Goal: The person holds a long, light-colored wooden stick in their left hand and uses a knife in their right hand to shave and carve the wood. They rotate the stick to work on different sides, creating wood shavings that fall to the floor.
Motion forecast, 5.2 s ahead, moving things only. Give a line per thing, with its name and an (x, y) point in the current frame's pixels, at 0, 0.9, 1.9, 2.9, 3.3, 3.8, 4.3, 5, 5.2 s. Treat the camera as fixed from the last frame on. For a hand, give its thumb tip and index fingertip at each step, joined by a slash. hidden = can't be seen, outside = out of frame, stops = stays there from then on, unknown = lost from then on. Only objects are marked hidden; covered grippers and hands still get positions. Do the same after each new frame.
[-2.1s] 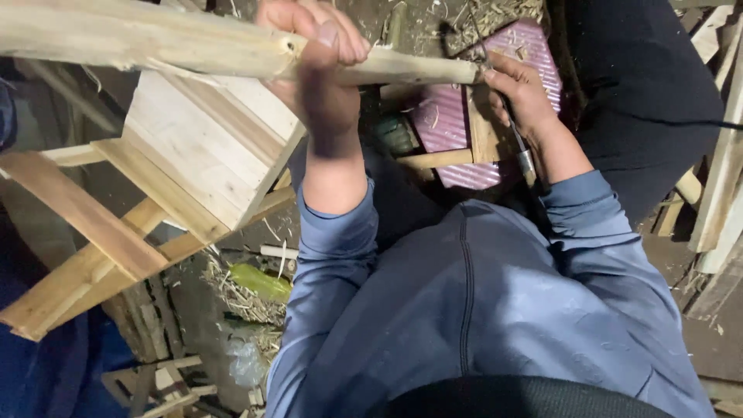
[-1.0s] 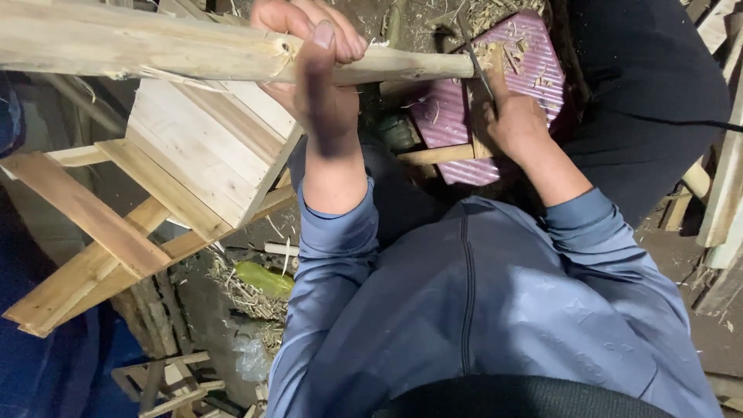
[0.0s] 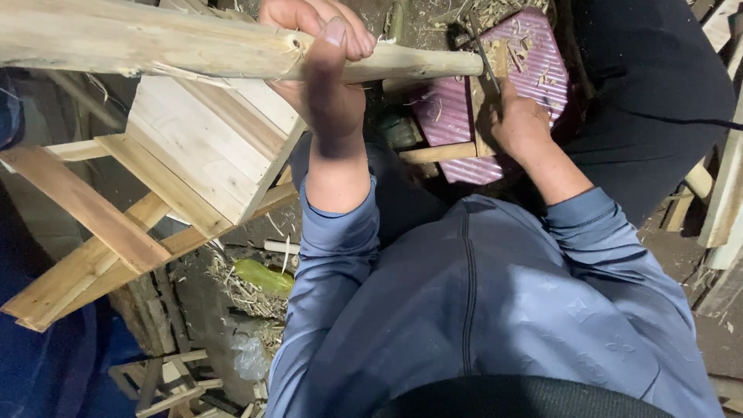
long pale wooden stick: (276, 55) (279, 56) (288, 60) (296, 32) (289, 38) (282, 44) (299, 34) (295, 25) (293, 31)
curved-blade knife: (491, 77) (494, 77) (503, 69) (507, 60) (507, 61) (505, 65) (502, 63) (498, 56) (501, 62)
left hand: (333, 26)/(322, 37) (333, 28)/(323, 39) (355, 45)/(345, 49) (331, 23)/(326, 30) (324, 19)/(319, 29) (309, 11)/(304, 18) outside/(278, 9) outside/(266, 19) (265, 1)/(271, 14)
right hand: (493, 110)/(502, 80) (499, 104)/(500, 77) (502, 103)/(508, 73) (486, 80)/(510, 87) (488, 87)/(510, 91) (510, 101)/(519, 83) (497, 88)/(510, 75) (501, 95)/(502, 73) (512, 95)/(515, 83)

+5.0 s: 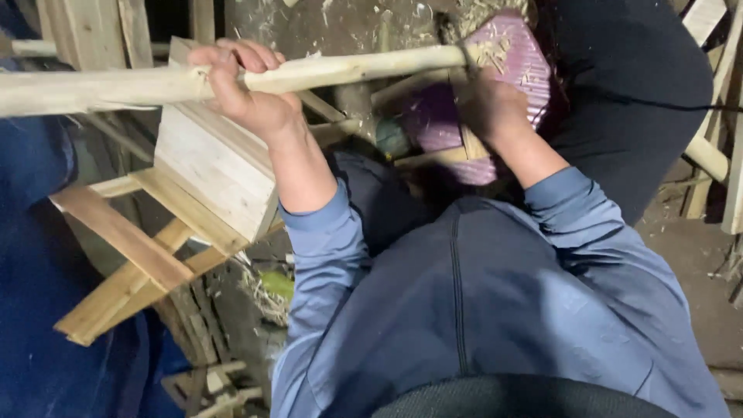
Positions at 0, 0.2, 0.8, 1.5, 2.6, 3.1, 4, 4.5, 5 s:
long pale wooden stick: (255, 80) (256, 85) (255, 102) (214, 113) (219, 118) (218, 114) (225, 125) (232, 132) (233, 138)
curved-blade knife: (472, 70) (478, 74) (467, 78) (425, 91) (454, 92) (454, 81) (468, 82) (453, 94) (465, 87)
left hand: (226, 63)/(231, 79) (227, 67)/(237, 74) (228, 78)/(235, 88) (228, 87)/(231, 95) (231, 89)/(231, 94) (234, 94)/(234, 100) (238, 100)/(240, 104) (247, 114)/(246, 117) (254, 118)/(249, 120)
right hand: (480, 105)/(479, 84) (492, 104)/(495, 92) (470, 107)/(476, 96) (459, 128)/(452, 112) (472, 119)/(476, 86) (484, 124)/(482, 90) (484, 120)/(485, 92) (481, 123)/(480, 82) (471, 121)/(484, 96)

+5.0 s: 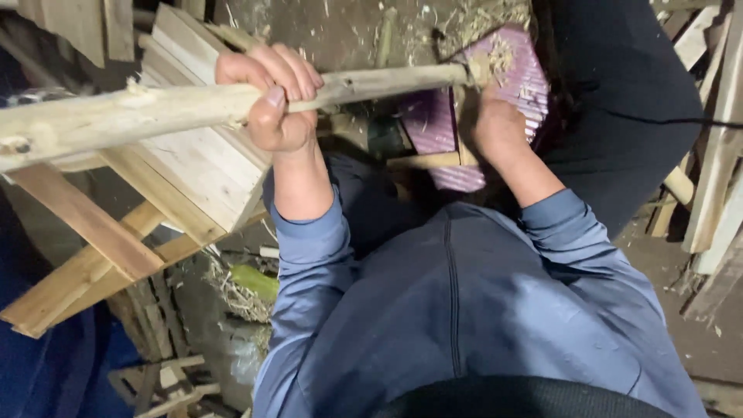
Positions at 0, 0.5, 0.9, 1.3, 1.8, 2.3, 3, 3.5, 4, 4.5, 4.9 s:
long pale wooden stick: (250, 102) (233, 89) (267, 91) (273, 71) (268, 71) (281, 77) (293, 78) (301, 82) (291, 76) stops
curved-blade knife: (471, 81) (477, 76) (458, 91) (473, 72) (484, 72) (450, 77) (463, 78) (443, 84) (477, 73) (480, 74) (464, 78)
left hand: (276, 82)/(269, 84) (244, 64)/(250, 72) (247, 64)/(254, 71) (250, 57)/(259, 65) (243, 52)/(252, 61) (253, 43)/(266, 66) (249, 52)/(256, 73) (244, 51)/(256, 73) (247, 53)/(255, 74) (218, 73)/(240, 55) (216, 74)/(245, 54)
right hand: (473, 117)/(489, 93) (493, 116)/(489, 98) (468, 116)/(478, 105) (468, 106)/(483, 102) (494, 106)/(497, 95) (470, 116)/(466, 96) (470, 115)/(474, 105) (463, 124)/(470, 109) (481, 102)/(485, 94) (478, 101)/(488, 100) (464, 115)/(472, 106)

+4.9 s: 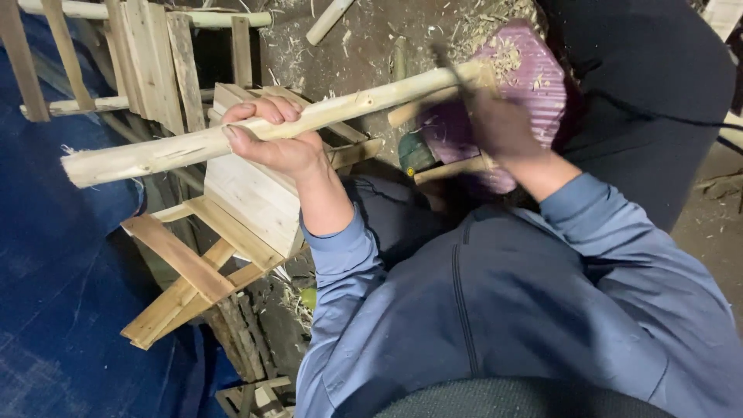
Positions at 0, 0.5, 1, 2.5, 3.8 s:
long pale wooden stick: (284, 124) (286, 123) (287, 118) (280, 117) (256, 135)
curved-blade knife: (462, 86) (454, 95) (484, 78) (464, 86) (451, 93)
left hand: (228, 132)/(247, 112) (224, 127)/(246, 108) (225, 124)/(250, 108) (219, 119)/(245, 112) (227, 135)/(248, 121)
right hand: (470, 121)/(476, 110) (478, 129)/(483, 115) (483, 97)/(496, 91) (481, 119)/(479, 91) (476, 121)/(480, 99)

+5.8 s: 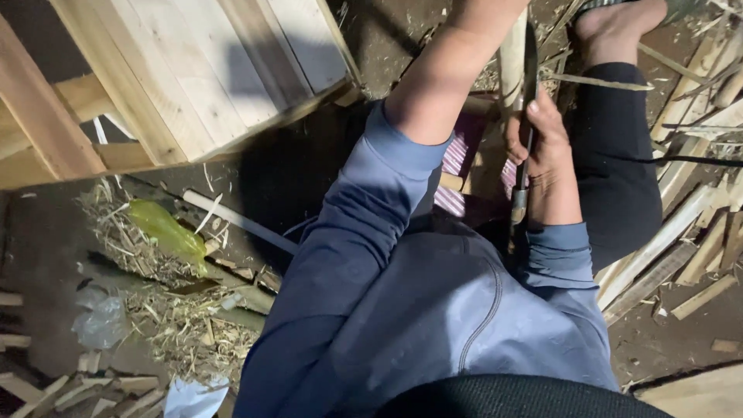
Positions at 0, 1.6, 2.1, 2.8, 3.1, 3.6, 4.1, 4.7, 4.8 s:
long pale wooden stick: (512, 46) (537, 27) (555, 51) (560, 54) (551, 56) (549, 55) (534, 53) (501, 92) (495, 70)
curved-blade knife: (528, 116) (554, 143) (531, 158) (529, 146) (524, 154) (529, 152) (527, 156) (536, 125) (561, 117)
left hand: (379, 5)/(374, 10) outside outside/(570, 13) outside/(567, 15) outside/(557, 23) outside/(555, 22) outside outside/(500, 38) outside/(493, 28)
right hand: (533, 106)/(527, 69) (550, 141)/(554, 100) (520, 148)/(535, 89) (523, 148)/(526, 92) (511, 133)/(532, 83) (525, 154)/(525, 97) (517, 142)/(526, 94) (509, 111)/(541, 73) (536, 117)/(565, 85)

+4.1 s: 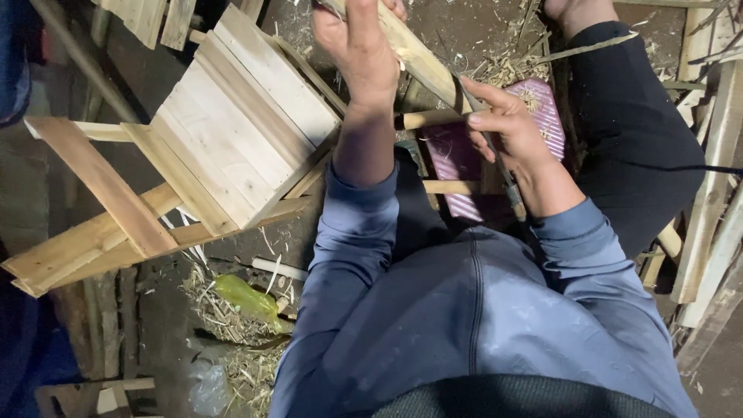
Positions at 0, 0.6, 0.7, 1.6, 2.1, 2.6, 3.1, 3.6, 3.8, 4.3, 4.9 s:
long pale wooden stick: (404, 44) (387, 81) (378, 67) (382, 61) (412, 71) (393, 70) (379, 78) (381, 62) (376, 44) outside (452, 6)
curved-blade knife: (485, 130) (506, 103) (528, 87) (491, 99) (545, 114) (459, 122) (464, 107) (454, 73) (520, 76) (579, 75) (572, 151)
left hand: outside/(375, 6) (333, 8)/(363, 44) (330, 11)/(359, 40) (347, 23)/(366, 37) (391, 25)/(399, 21) (369, 75)/(377, 56) (370, 95)/(392, 64) (379, 65)/(353, 27) (360, 46)/(354, 25) (516, 16)/(493, 4) outside
right hand: (469, 120)/(463, 79) (474, 100)/(490, 58) (503, 96)/(520, 59) (486, 137)/(485, 111) (543, 155)/(536, 134) (469, 160)/(467, 99) (468, 129)/(449, 66) (454, 102)/(461, 44) (516, 93)/(519, 53) (572, 101)/(587, 67) (575, 138)/(567, 125)

